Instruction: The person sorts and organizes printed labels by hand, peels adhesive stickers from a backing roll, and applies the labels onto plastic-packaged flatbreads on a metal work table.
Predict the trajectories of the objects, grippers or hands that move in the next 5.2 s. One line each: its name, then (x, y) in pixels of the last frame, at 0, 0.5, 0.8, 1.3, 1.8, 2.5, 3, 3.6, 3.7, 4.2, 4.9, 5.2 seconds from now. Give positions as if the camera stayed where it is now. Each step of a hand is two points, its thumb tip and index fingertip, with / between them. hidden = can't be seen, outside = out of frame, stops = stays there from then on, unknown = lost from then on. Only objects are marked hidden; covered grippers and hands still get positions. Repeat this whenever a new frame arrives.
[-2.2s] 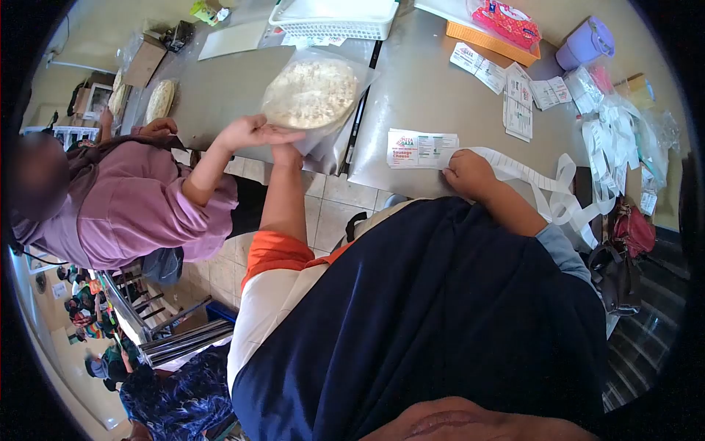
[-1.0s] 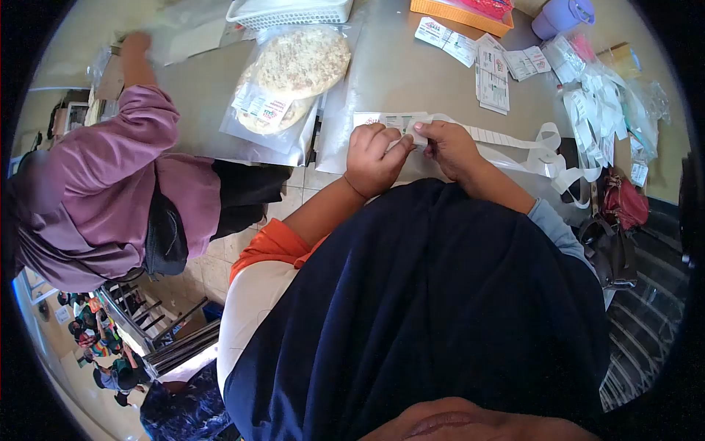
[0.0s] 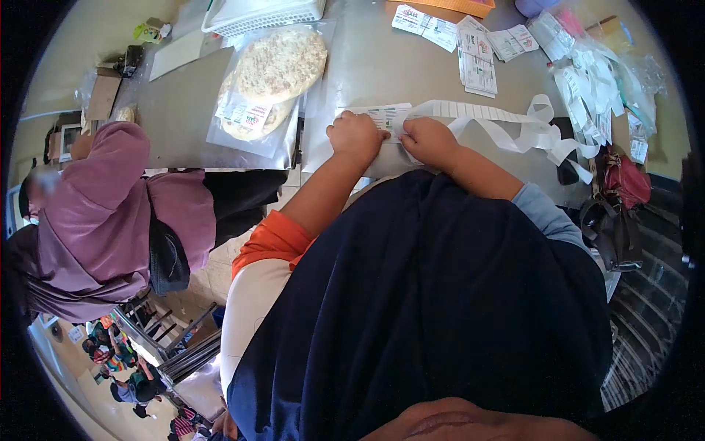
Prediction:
long white sticker backing strip: (496, 116) (497, 109) (493, 105) (484, 100) (490, 100) (482, 94) (481, 96) (483, 95) (484, 97) (493, 99) (497, 100) (500, 108)
flatbread in clear plastic bag: (281, 65) (281, 65) (281, 65) (281, 65) (281, 65) (256, 89) (253, 92) (259, 82) (258, 82) (261, 78) (253, 98) (253, 98)
printed paper label: (380, 119) (374, 124) (378, 110) (256, 147) (272, 75) (236, 120) (240, 104) (250, 93) (248, 95) (245, 101) stops
left hand: (383, 136)/(362, 128) (356, 126)/(353, 106) (352, 110)/(352, 103) (242, 161)/(245, 165) (266, 84)/(273, 82) (198, 124)/(209, 114) (194, 128)/(230, 108) (223, 112)/(237, 103) (220, 115)/(232, 105) (229, 110)/(235, 103) (321, 134)/(317, 124) (403, 143)/(400, 129)
right hand: (402, 138)/(409, 137) (408, 136)/(417, 137) (405, 143)/(412, 141) (406, 139)/(412, 139) (405, 141)/(413, 139) (406, 142)/(414, 140) (405, 141)/(413, 139) (404, 142)/(416, 141) (406, 142)/(415, 140) (405, 141)/(413, 139) (412, 112)/(412, 119) (415, 104)/(411, 113)

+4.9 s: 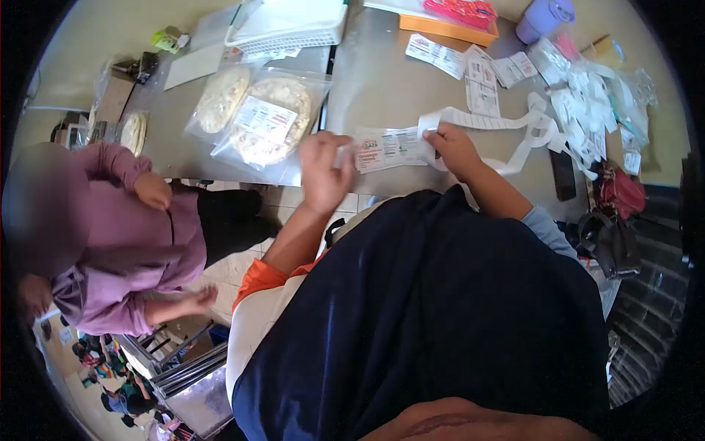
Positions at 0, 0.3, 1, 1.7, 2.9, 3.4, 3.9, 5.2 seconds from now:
long white sticker backing strip: (501, 123) (505, 130) (503, 152) (506, 151) (476, 148) (481, 149) stops
printed paper label: (389, 149) (389, 149) (399, 145) (392, 145) (202, 155) (213, 125) (213, 111) (211, 98)
left hand: (346, 150)/(343, 141) (419, 162)/(417, 149) (389, 153)/(385, 153) (384, 155)/(359, 136) (204, 176)/(205, 173) (208, 136)/(206, 141) (204, 130)/(203, 129) (201, 118)/(203, 114)
right hand: (426, 135)/(425, 141) (430, 126)/(425, 135) (421, 139)/(421, 142) (422, 137)/(424, 141) (412, 150)/(421, 150) (413, 151)/(422, 152) stops

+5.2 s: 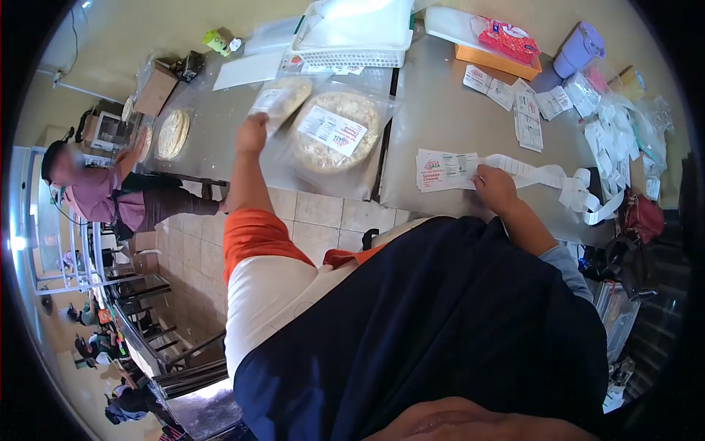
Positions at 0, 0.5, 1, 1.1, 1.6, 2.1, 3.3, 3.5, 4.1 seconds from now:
long white sticker backing strip: (534, 174) (536, 175) (541, 177) (534, 175) (542, 176) (508, 147) (568, 89) stops
flatbread in clear plastic bag: (336, 129) (336, 129) (336, 129) (336, 129) (336, 129) (336, 129) (347, 145) (342, 117) (625, 293)
flatbread in clear plastic bag: (282, 101) (267, 69) (332, 122) (332, 122) (332, 122) (332, 122) (320, 131) (325, 97) (644, 293)
flatbread in clear plastic bag: (324, 168) (324, 168) hidden hidden hidden hidden (352, 163) (344, 137) (617, 317)
printed paper label: (268, 103) (289, 106) (319, 112) (319, 112) (319, 112) (319, 112) (307, 116) hidden hidden
left hand: (261, 121)/(263, 116) (205, 30)/(210, 26) (344, 167)/(344, 159) (357, 166)/(352, 160) (484, 178)/(477, 162) (302, 133)/(269, 127) (291, 170)/(292, 174) (277, 99)/(280, 106) (640, 279)/(642, 275)
right hand: (475, 178)/(480, 178) (475, 179)/(481, 178) (481, 175)/(486, 178) (485, 166)/(486, 169) (498, 142)/(491, 154) (518, 125)/(512, 134) (513, 137)/(518, 136) (530, 195)/(528, 193) (616, 338)/(613, 302)

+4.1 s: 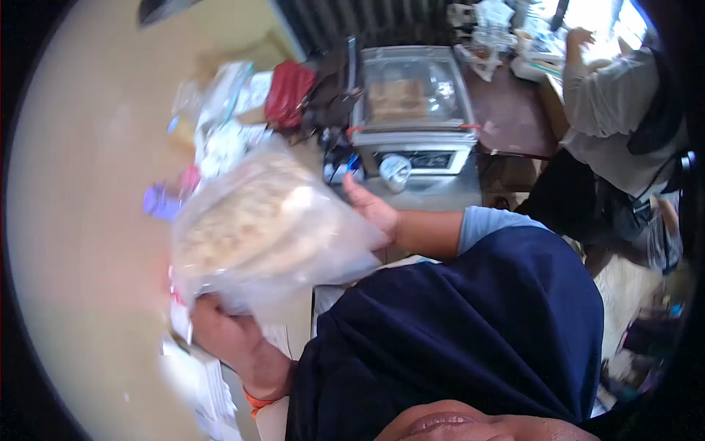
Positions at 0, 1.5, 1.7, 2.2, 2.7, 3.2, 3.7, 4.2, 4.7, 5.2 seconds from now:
long white sticker backing strip: (203, 216) (203, 216) (203, 216) (203, 216) (203, 216) (203, 216) (202, 241) (192, 232) (167, 240) (192, 334)
flatbread in clear plastic bag: (270, 237) (512, 106) (512, 106) hidden hidden hidden hidden hidden hidden hidden
flatbread in clear plastic bag: (251, 215) (515, 82) (501, 86) hidden hidden hidden hidden hidden hidden hidden
flatbread in clear plastic bag: (284, 259) (514, 112) (514, 112) hidden hidden hidden hidden hidden hidden hidden
left hand: (216, 295)/(213, 294) (432, 155)/(431, 153) (339, 232)/(341, 232) (288, 356)/(261, 358) (277, 351)/(258, 346) (277, 345)/(261, 342) (277, 346)/(262, 342) (276, 347)/(260, 342) (274, 349)/(257, 348) (198, 363)/(180, 365)
right hand: (351, 171)/(304, 218) (487, 87)/(497, 74) (422, 113)/(423, 93) (307, 312)/(294, 304) (281, 318)/(271, 315) (211, 235)/(211, 232) (195, 234)/(194, 234) (175, 234)/(175, 237) (135, 254)/(140, 254) (176, 369)/(180, 366)

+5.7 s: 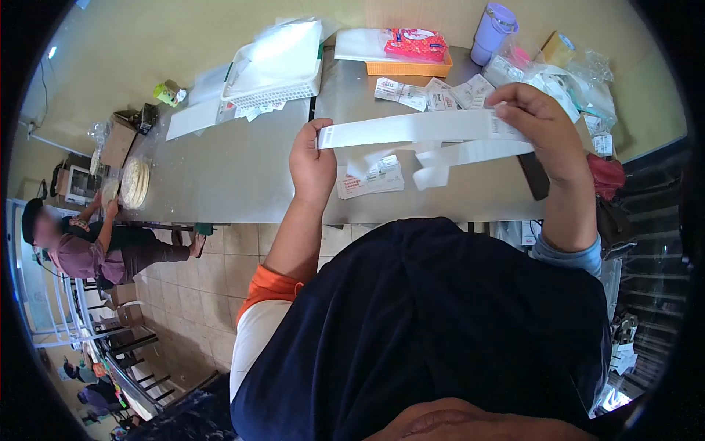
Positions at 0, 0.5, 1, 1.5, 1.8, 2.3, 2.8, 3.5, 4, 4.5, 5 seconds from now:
long white sticker backing strip: (441, 132) (458, 156) (446, 144) (433, 145) (433, 142) (442, 137) (447, 161) (455, 167) (448, 154) (457, 159) (450, 145)
left hand: (323, 140)/(328, 124) (410, 164)/(400, 152) (404, 183)/(399, 175) (392, 189)/(390, 170) (385, 184)/(383, 172) (363, 179)/(363, 178) (371, 199)/(365, 200) (344, 228)/(327, 217) (359, 213)/(341, 183) (353, 197)/(336, 168) (335, 148)/(315, 136)
right hand: (502, 109)/(492, 106) (503, 126)/(506, 122) (423, 155)/(417, 166) (401, 162)/(396, 168) (391, 158)/(395, 171) (408, 162)/(411, 166) (400, 210)/(402, 202) (409, 223)/(414, 214) (400, 208)/(410, 202) (399, 213)/(406, 205) (395, 209)/(400, 198)

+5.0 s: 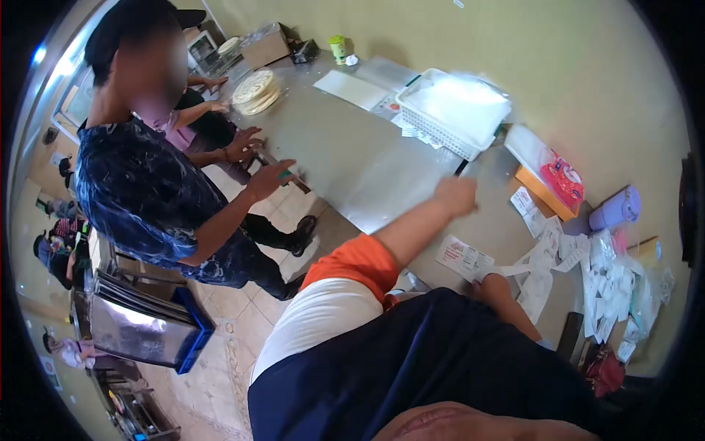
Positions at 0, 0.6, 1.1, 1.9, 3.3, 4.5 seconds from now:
long white sticker backing strip: (538, 268) (534, 281) (537, 282) (534, 293) (542, 294) (542, 286)
printed paper label: (464, 258) (466, 260) (473, 255) (450, 228) (514, 179) (516, 187)
left hand: (476, 211)/(468, 193) (445, 262)/(450, 238) (454, 245)/(451, 242) (429, 227)/(428, 222) (494, 190)/(489, 174) (497, 270)/(496, 287)
right hand: (473, 283)/(480, 279) (471, 282)/(477, 277) (473, 285)/(477, 280) (472, 285)/(475, 276) (469, 284)/(474, 273) (485, 294)/(485, 286)

